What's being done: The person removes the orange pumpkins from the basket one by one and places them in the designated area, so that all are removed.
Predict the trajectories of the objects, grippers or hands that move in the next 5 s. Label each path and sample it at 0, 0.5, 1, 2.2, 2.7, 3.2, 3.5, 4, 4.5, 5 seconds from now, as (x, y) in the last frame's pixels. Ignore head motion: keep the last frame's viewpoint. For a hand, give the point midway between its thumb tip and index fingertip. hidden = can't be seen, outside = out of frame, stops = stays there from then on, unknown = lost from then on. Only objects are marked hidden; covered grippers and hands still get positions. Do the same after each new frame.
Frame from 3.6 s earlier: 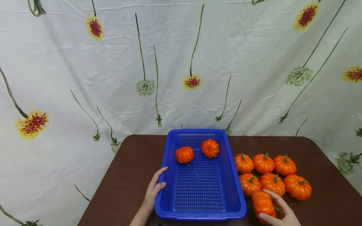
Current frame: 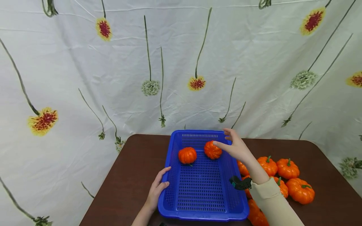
orange pumpkin: (213, 150) (213, 150) (212, 150) (208, 152) (206, 153) (205, 155) (205, 154) (205, 151) (208, 148) (219, 150)
right hand: (212, 135) (202, 138) (202, 141) (199, 147) (200, 150) (198, 153) (199, 153) (200, 148) (203, 146) (215, 150)

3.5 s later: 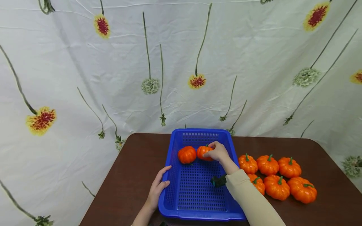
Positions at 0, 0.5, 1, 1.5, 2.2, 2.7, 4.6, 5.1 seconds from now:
orange pumpkin: (206, 153) (205, 150) (208, 147) (219, 150) (257, 164) (276, 181) (292, 218) (290, 215)
right hand: (199, 151) (200, 147) (203, 145) (215, 150) (255, 164) (273, 181) (287, 223) unknown

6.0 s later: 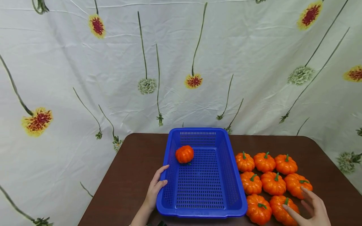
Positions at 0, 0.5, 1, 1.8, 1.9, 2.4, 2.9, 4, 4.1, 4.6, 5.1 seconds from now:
right hand: (286, 193) (280, 164) (256, 142) (204, 127) (200, 127) (187, 132) (183, 139) (181, 149) (181, 149) (181, 153) (180, 156)

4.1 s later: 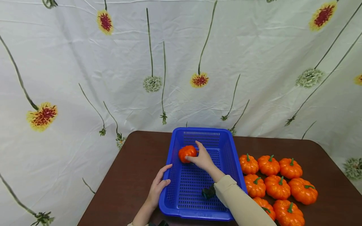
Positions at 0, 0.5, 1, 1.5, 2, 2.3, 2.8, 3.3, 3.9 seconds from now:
orange pumpkin: (188, 154) (188, 156) (188, 156) (191, 155) (196, 145) (201, 143) (216, 146) (238, 153) (268, 170)
right hand: (184, 148) (184, 153) (183, 155) (185, 151) (190, 142) (195, 140) (210, 142) (234, 149) (262, 163)

